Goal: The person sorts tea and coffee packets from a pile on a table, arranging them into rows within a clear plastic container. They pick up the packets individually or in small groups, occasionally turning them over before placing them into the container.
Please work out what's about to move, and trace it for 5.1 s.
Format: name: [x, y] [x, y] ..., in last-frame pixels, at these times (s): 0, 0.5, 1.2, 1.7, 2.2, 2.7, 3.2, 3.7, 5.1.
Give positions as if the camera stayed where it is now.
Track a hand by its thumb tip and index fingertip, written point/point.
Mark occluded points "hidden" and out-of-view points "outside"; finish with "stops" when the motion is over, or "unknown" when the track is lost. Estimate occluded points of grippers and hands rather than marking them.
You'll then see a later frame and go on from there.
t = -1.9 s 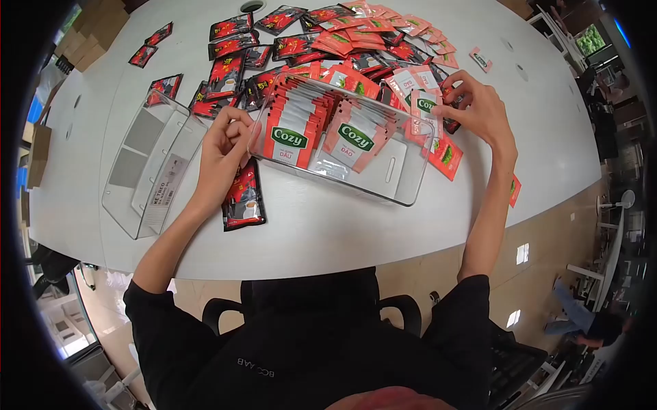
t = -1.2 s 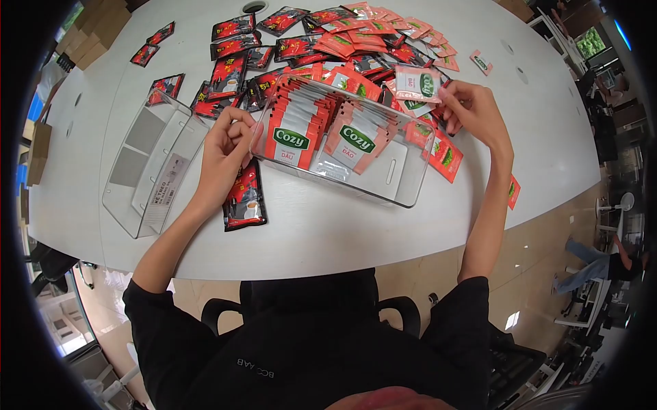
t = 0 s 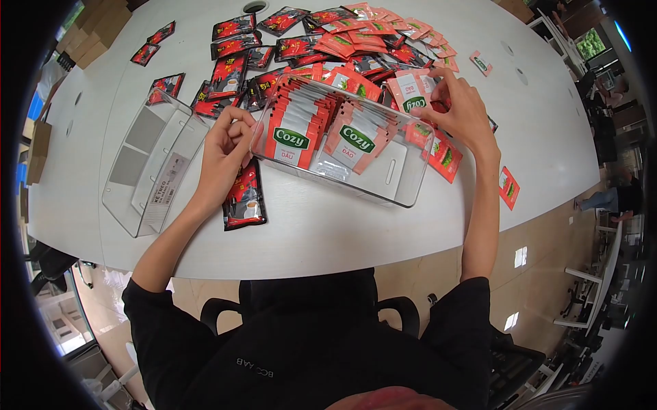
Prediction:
small bunch of pink Cozy tea packets: [413, 91] [405, 90] [417, 80] [403, 65] [412, 82] [405, 81] [409, 82] [402, 90] [411, 102]
right hand: [416, 109]/[432, 77] [416, 110]/[429, 71] [450, 84]/[431, 69] [435, 88]/[413, 66] [419, 97]/[423, 59] [401, 89]/[408, 60] [403, 89]/[406, 65] [400, 85]/[398, 71] [401, 92]/[397, 68]

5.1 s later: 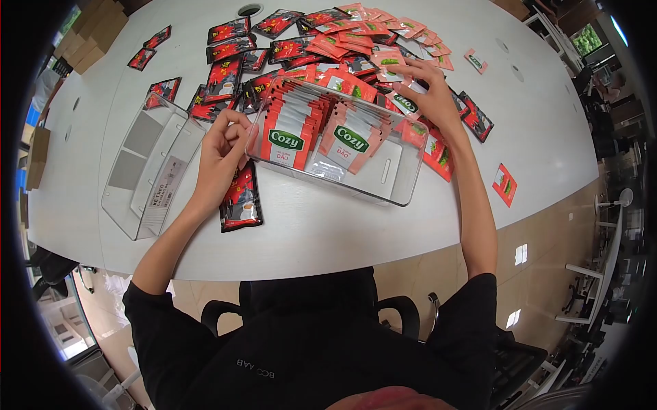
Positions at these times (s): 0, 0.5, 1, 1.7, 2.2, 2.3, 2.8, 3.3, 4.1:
small bunch of pink Cozy tea packets: [404, 100] [420, 105] [415, 92] [426, 100] stops
black and red coffee packet: hidden [393, 105] [393, 105] [393, 105] [396, 105] [395, 104] [436, 74] [410, 41] [457, 43]
right hand: [396, 91]/[391, 68] [412, 88]/[415, 63] [428, 72]/[422, 57] [424, 88]/[423, 67] [390, 119]/[380, 82] [387, 126]/[376, 83] [435, 72]/[442, 65] [415, 75]/[430, 56] [446, 57]/[462, 48]

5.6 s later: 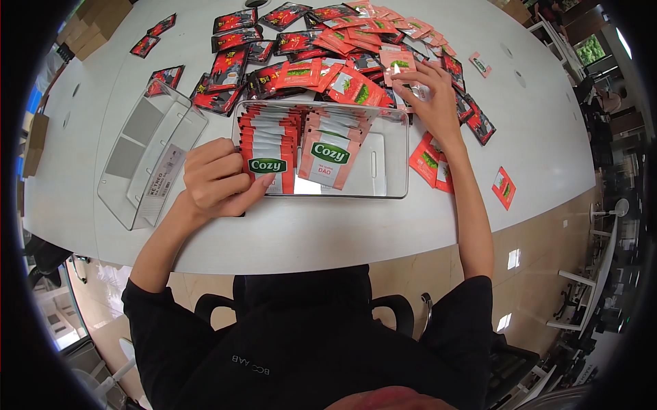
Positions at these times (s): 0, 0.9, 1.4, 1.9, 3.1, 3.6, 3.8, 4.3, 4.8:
clear plastic container with rows of tea packets: [322, 150] [319, 150] [319, 149] [318, 149] hidden [316, 144] [314, 145] [318, 145] [343, 155]
small bunch of pink Cozy tea packets: [415, 92] [406, 84] [414, 91] [411, 87] [332, 169] [344, 172] stops
right hand: [396, 89]/[399, 77] [429, 94]/[429, 90] [431, 86]/[446, 87] [421, 88]/[430, 75] [346, 164]/[354, 147] [404, 77]/[397, 65] [402, 74]/[397, 56] [401, 73]/[393, 60] [403, 74]/[401, 61]

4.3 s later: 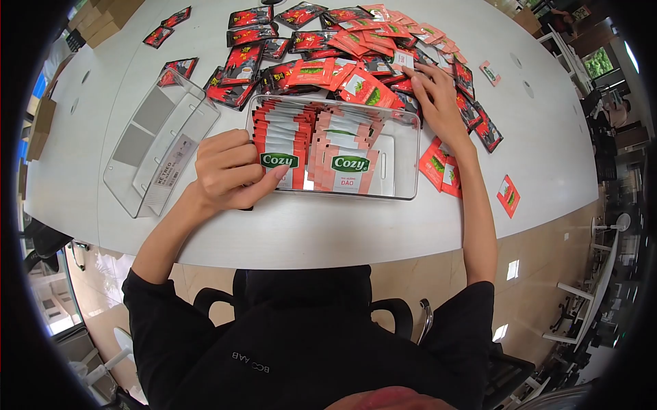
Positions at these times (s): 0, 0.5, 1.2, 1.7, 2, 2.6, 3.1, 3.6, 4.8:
clear plastic container with rows of tea packets: [334, 147] [358, 164] stops
pink Cozy tea packet: [403, 61] [405, 68] [409, 78] [407, 87] [407, 87] [412, 89] [428, 76] [371, 165] [347, 193]
left hand: [275, 164]/[245, 179] [259, 85]/[257, 91] [368, 72]/[365, 65] [382, 87]/[390, 71] [384, 83]/[388, 68] [385, 85]/[390, 72] [406, 68]/[396, 51] [342, 166]/[337, 149] [290, 157]/[270, 143]
right hand: [414, 82]/[407, 69] [416, 83]/[415, 70] [418, 88]/[422, 84] [411, 96]/[418, 69] [416, 97]/[420, 68] [419, 100]/[422, 67] [422, 92]/[430, 74] [389, 165]/[397, 156] [440, 79]/[440, 66]

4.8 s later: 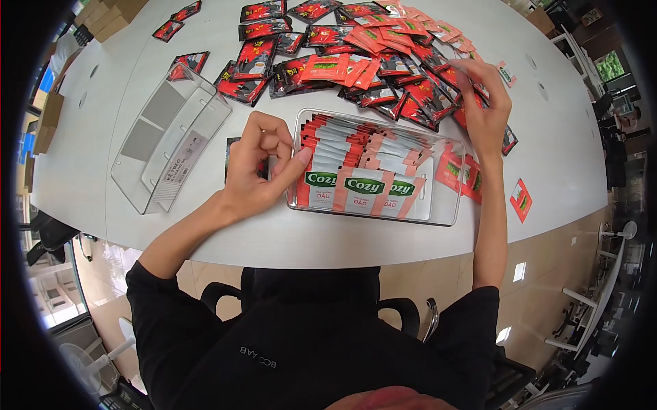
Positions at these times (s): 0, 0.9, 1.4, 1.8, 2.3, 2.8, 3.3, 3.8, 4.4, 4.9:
pink Cozy tea packet: [362, 192] [362, 192] [362, 192] [377, 194] stops
red Cozy tea packet: hidden [462, 81] [453, 82] [442, 81] [441, 89] [424, 117] [326, 182] [330, 188] [328, 181] [325, 185]
left hand: [305, 153]/[285, 138] [305, 149]/[284, 136] [324, 198]/[331, 165] [341, 234]/[359, 180] [320, 193]/[329, 152] [314, 178]/[325, 141] [296, 149]/[297, 121] [321, 178]/[321, 164] [307, 160]/[313, 150] [308, 166]/[311, 157]
right hand: [458, 79]/[459, 65] [502, 82]/[472, 56] [464, 77]/[476, 48] [460, 81]/[470, 69] [465, 97]/[477, 68] [432, 123]/[431, 107] [372, 185]/[362, 154] [413, 170]/[422, 148] [410, 178]/[424, 165] [409, 180]/[413, 162]

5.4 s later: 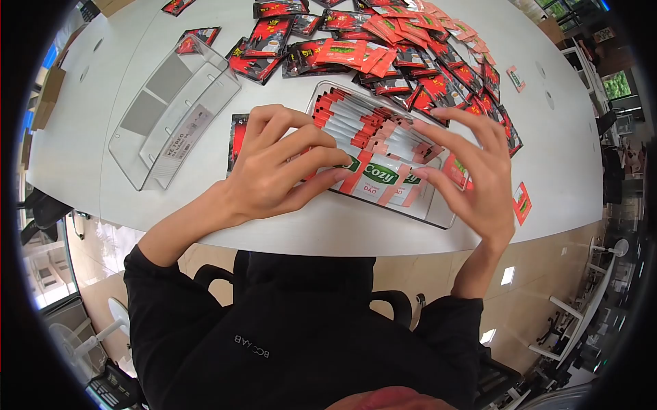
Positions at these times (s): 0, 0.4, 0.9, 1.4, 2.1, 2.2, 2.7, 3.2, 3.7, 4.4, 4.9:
clear plastic container with rows of tea packets: [382, 154] [382, 154] [382, 154] [382, 154] [382, 154] [382, 154] [382, 154] [382, 154] [385, 157] [395, 164] [395, 164]
bunch of red Cozy tea packets: [355, 55] [355, 55] [355, 55] [355, 55] [355, 55] [355, 55] [355, 55] [355, 55] [356, 57] [353, 12] [417, 67]
black and red coffee packet: [244, 141] [244, 141] [244, 141] [244, 141] [244, 141] [244, 141] [244, 141] [244, 141] [261, 160] [275, 137] hidden
left hand: [333, 172]/[339, 160] [339, 171]/[341, 160] [341, 173]/[347, 159] [351, 158]/[371, 122] [377, 167]/[389, 152] [378, 175]/[394, 153] [385, 174]/[404, 141] [295, 88]/[283, 66] [318, 83]/[319, 45] [347, 22]/[346, 19] [407, 82]/[411, 45]
right hand: [423, 171]/[425, 131] [416, 179]/[437, 129] [397, 189]/[411, 139] [418, 175]/[422, 139] [428, 188]/[437, 155] [428, 184]/[440, 156] [431, 179]/[447, 156] [477, 84]/[479, 74] [394, 78]/[389, 54] [448, 65]/[449, 45] [434, 89]/[466, 51]

